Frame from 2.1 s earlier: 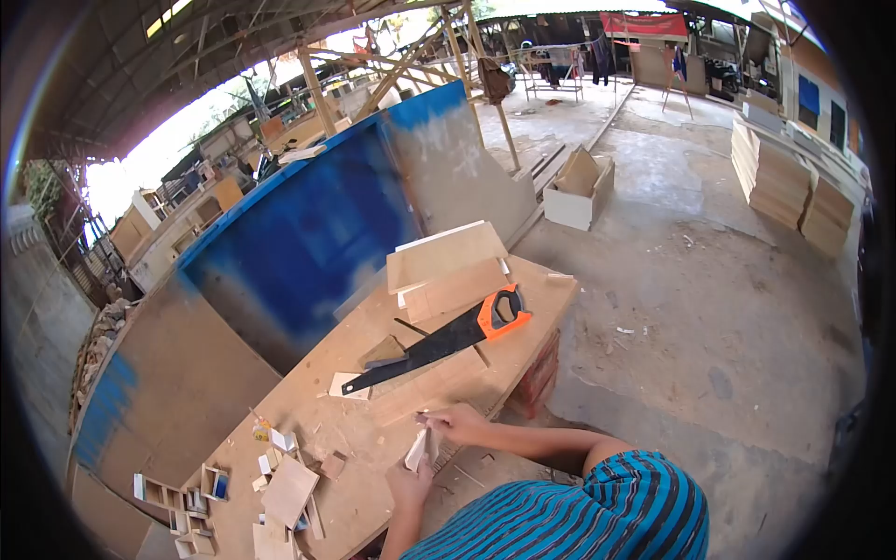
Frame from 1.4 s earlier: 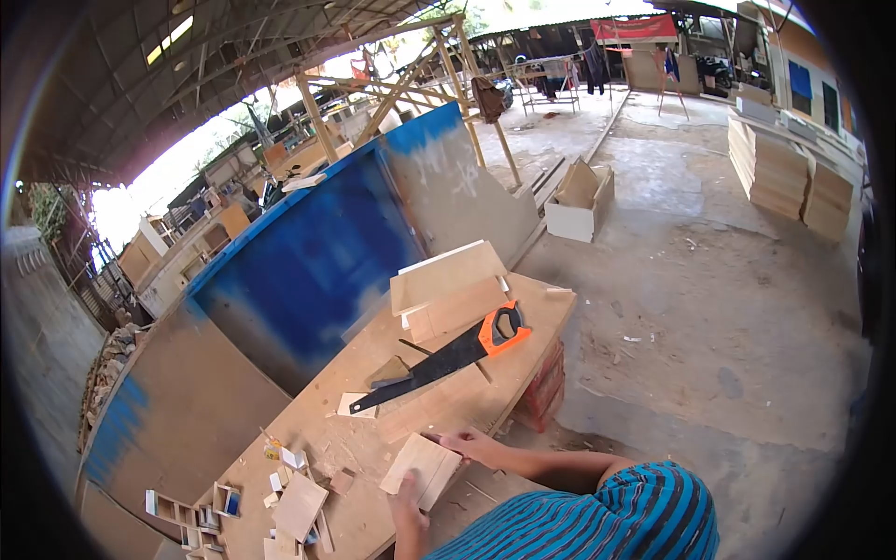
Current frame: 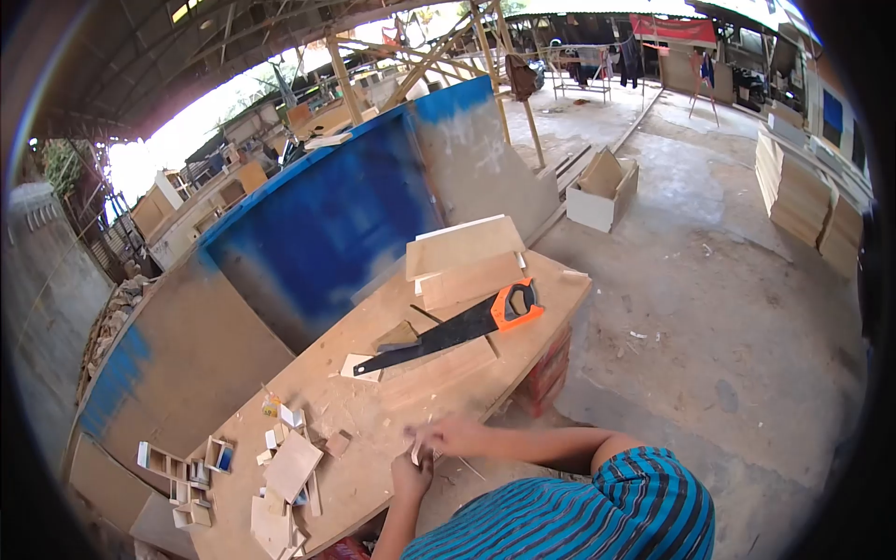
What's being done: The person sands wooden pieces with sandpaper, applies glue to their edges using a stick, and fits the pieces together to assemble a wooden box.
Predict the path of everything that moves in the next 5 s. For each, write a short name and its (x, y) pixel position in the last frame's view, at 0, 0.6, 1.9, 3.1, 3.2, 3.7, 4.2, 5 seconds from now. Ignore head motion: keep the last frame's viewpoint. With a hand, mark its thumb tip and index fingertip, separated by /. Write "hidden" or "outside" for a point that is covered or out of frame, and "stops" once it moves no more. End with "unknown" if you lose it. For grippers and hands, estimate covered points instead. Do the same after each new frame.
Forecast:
square grooved wooden panel: (416, 454) (414, 452) (412, 451) (400, 400) (398, 390) (387, 348) (410, 418) (421, 421)
folded reddish sandpaper: (413, 431) (412, 429) (403, 430) (413, 363) (412, 349) (376, 345) (415, 380) (436, 393)
left hand: (428, 450)/(420, 447) (426, 457)/(421, 451) (424, 455)/(417, 451) (373, 401)/(371, 383) (367, 391)/(366, 372) (361, 354)/(365, 332) (397, 419)/(381, 386) (418, 423)/(375, 392)
right hand: (420, 439)/(407, 430) (421, 431)/(403, 419) (411, 440)/(398, 431) (416, 374)/(408, 370) (417, 355)/(407, 348) (398, 370)/(374, 352) (422, 392)/(411, 375) (442, 398)/(432, 390)

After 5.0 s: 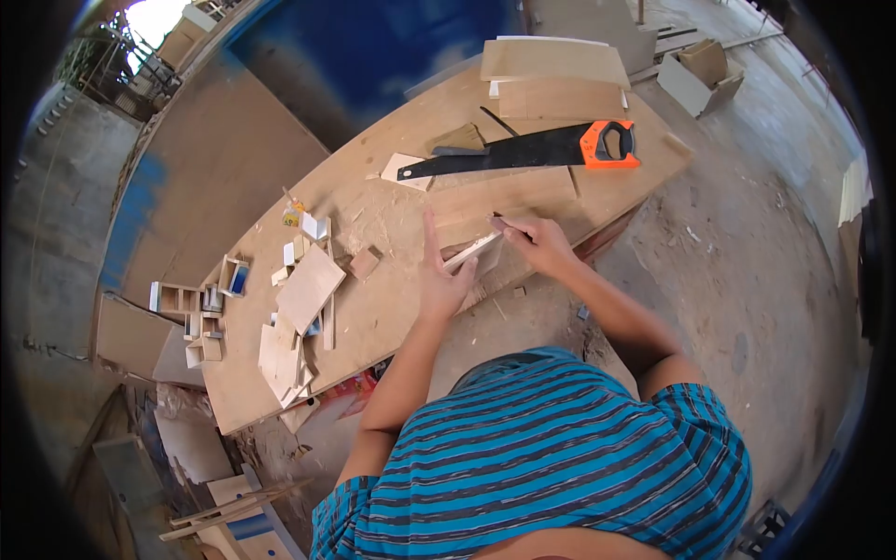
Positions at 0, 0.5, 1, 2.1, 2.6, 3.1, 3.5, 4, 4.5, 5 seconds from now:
square grooved wooden panel: (473, 255) (481, 258) (499, 265) (463, 274) (381, 244) (388, 274) stops
folded reddish sandpaper: (501, 224) (499, 227) (519, 225) (504, 215) (501, 233) (490, 218) (489, 215) (487, 221) (490, 219) (499, 209)
small rectangular plywood piece: (406, 171) (406, 171) (406, 171) (406, 171) (406, 171) (409, 164) (416, 175) (413, 185) (381, 201) (348, 200)
left hand: (473, 260)/(425, 209) (490, 260)/(451, 205) (499, 271)/(472, 214) (458, 289)/(446, 254) (371, 250)/(341, 246) (400, 166)/(389, 162) (404, 173)/(392, 166) (395, 196)/(397, 163) (377, 227)/(358, 206) (335, 222)/(324, 209)
right hand: (508, 232)/(497, 218) (502, 246)/(492, 229) (523, 235)/(514, 225) (476, 257)/(470, 248) (515, 230)/(500, 222) (506, 220)/(496, 209) (506, 221)/(499, 210) (505, 222)/(492, 215) (505, 222)/(493, 212) (505, 212)/(497, 200)

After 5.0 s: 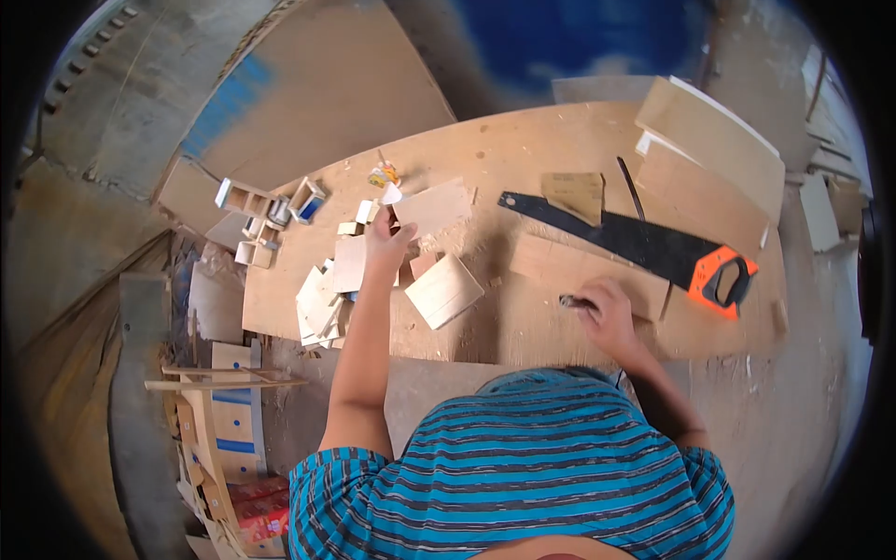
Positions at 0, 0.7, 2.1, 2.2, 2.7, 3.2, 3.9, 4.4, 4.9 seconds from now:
folded reddish sandpaper: (575, 302) (520, 304) (511, 306) (491, 330) (500, 315) (539, 332) (532, 300) (502, 336) (476, 336)
small rectangular plywood piece: (433, 209) (495, 327) (502, 324) (515, 322) (518, 323) (515, 316) (511, 339) (521, 328) (523, 321)
left hand: (412, 225)/(406, 204) (491, 340)/(501, 320) (506, 334)/(512, 323) (509, 338)/(517, 329) (508, 340)/(515, 325) (493, 343)/(508, 306) (503, 364)/(513, 340) (509, 355)/(511, 340) (511, 341)/(513, 333)
right hand: (580, 308)/(579, 294) (523, 321)/(519, 302) (517, 320)/(509, 306) (511, 332)/(502, 318) (516, 326)/(508, 317) (532, 296)/(527, 296) (539, 324)/(536, 298) (520, 351)/(504, 330) (504, 345)/(489, 328)

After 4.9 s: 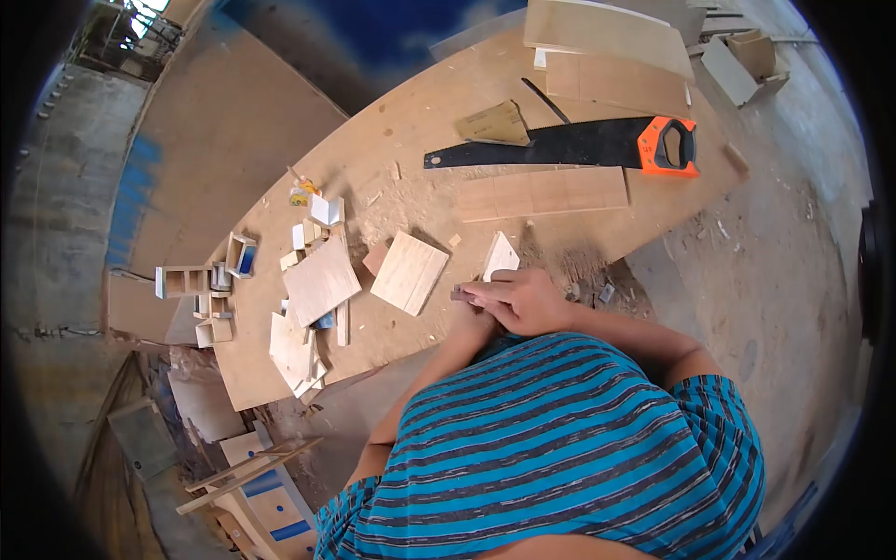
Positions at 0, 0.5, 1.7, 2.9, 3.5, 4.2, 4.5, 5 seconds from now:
folded reddish sandpaper: (462, 293) (489, 236) (462, 306) (472, 215) stops
small rectangular plywood piece: (500, 262) (479, 277) (484, 288) (393, 343) (400, 233) hidden hidden hidden
pinkish plywood panel: (321, 280) (321, 280) (321, 280) (321, 280) (321, 280) (340, 263) (406, 220) (422, 220)
small white-faced block: (298, 237) (298, 237) (298, 237) (298, 237) (298, 237) (298, 237) (298, 237) (310, 222)
left hand: (497, 287)/(495, 279) (489, 292)/(495, 291) (496, 317)/(499, 278) (380, 346)/(386, 329) (321, 348)/(328, 349) (332, 342)/(333, 344) (283, 295)/(285, 299) (311, 245)/(302, 215)
right hand: (494, 288)/(471, 278) (503, 242)/(494, 231) (481, 305)/(466, 291) (411, 343)/(405, 327) (405, 237)/(407, 223) (353, 289)/(305, 254) (412, 254)/(370, 208) (328, 232)/(297, 196)

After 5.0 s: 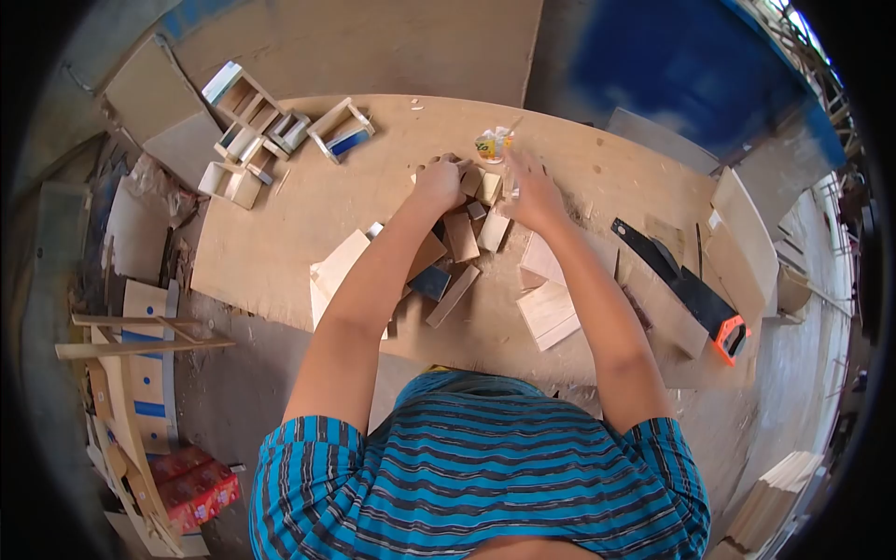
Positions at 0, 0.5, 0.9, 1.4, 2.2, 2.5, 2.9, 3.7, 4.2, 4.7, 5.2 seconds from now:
pinkish plywood panel: (549, 258) (549, 258) (549, 258) (549, 258) (563, 260) (583, 252) (590, 257) stops
large pale square wooden panel: (340, 266) (340, 266) (340, 266) (340, 266) (340, 266) (340, 266) (340, 266) (340, 266) (412, 267) (424, 268) (434, 261)
large pale square wooden panel: (327, 312) (327, 312) (327, 312) (327, 312) (327, 312) (327, 312) (327, 312) (327, 312) (388, 295) (392, 259) (425, 270)
pale plywood panel: (355, 336) (355, 336) (355, 336) (355, 336) (355, 336) (355, 336) (355, 336) (355, 336) (420, 332) (407, 365) (407, 365)
short rectangular wooden board: (426, 253) (426, 253) (426, 253) (426, 253) (426, 253) (426, 253) (426, 253) (426, 253) (445, 243) (458, 252) (454, 254)
white L-shaped wooden piece: (512, 186) (537, 179) (584, 184) (599, 187) stops
small white-faced block: (479, 176) (512, 178) (538, 179) (561, 198) stops
small plain wooden block: (472, 179) (479, 183) (501, 183) (527, 185) stops
left hand: (458, 198)/(470, 160) (473, 198)/(484, 167) (542, 203)/(539, 162) (533, 189)/(524, 156) (518, 340)/(512, 340) (513, 342)/(512, 339) (483, 374)/(485, 371) (317, 315)/(304, 299) (393, 305)/(391, 293) (389, 268)/(374, 253) (388, 280)/(382, 251)
right hand: (506, 209)/(508, 150) (528, 199)/(541, 163) (569, 201)/(593, 175) (599, 219)/(611, 193) (547, 281)/(532, 238) (563, 274)/(550, 250) outside (399, 302)/(420, 293) (450, 287)/(475, 258) (459, 305)/(468, 284) (466, 273)/(471, 258)

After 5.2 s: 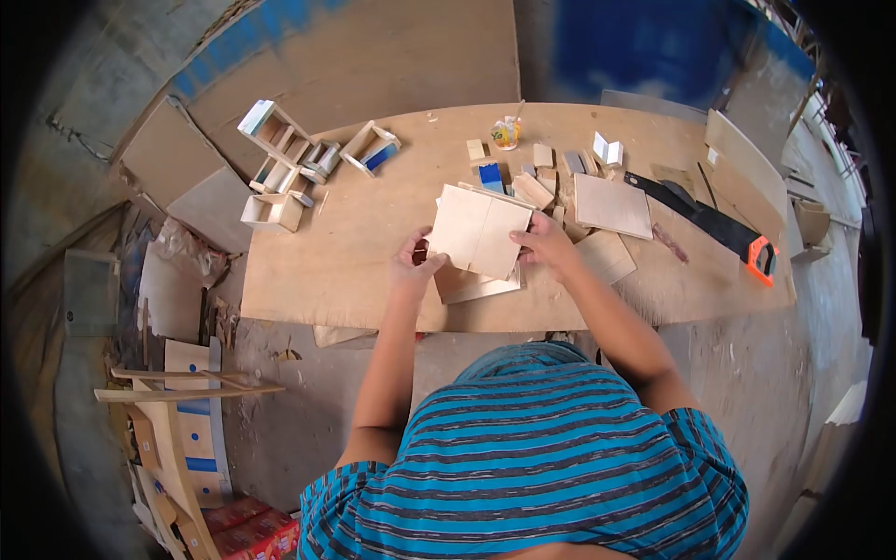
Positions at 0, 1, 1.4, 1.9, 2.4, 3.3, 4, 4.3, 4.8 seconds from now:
folded reddish sandpaper: (669, 244) (669, 244) (669, 244) (669, 244) (669, 244) (669, 244) (669, 244) (662, 235) (670, 271)
large pale square wooden panel: (479, 232) (565, 256) (558, 243) (545, 267) (563, 274) (583, 283) (622, 310) (638, 325) (676, 311)
large pale square wooden panel: (473, 238) (450, 253) (445, 251) (419, 238) (381, 285) (474, 240) stops
short rectangular wooden board: (495, 219) (489, 215) (484, 245) (484, 245) (484, 245) hidden hidden hidden hidden
left hand: (441, 254)/(431, 232) (423, 272)/(418, 250) (419, 273)/(413, 249) (394, 271)/(389, 254) (354, 308)/(362, 288) (555, 315)/(547, 222) (598, 353)/(638, 272) (638, 353)/(659, 280) (683, 324)/(675, 284)
right hand: (509, 231)/(510, 222) (593, 241)/(587, 235) (587, 226)/(580, 221) (570, 246)/(568, 238) (576, 248)/(580, 228) (578, 269)/(591, 258) (641, 290)/(633, 289) (676, 262)/(680, 249) (705, 286)/(699, 267)

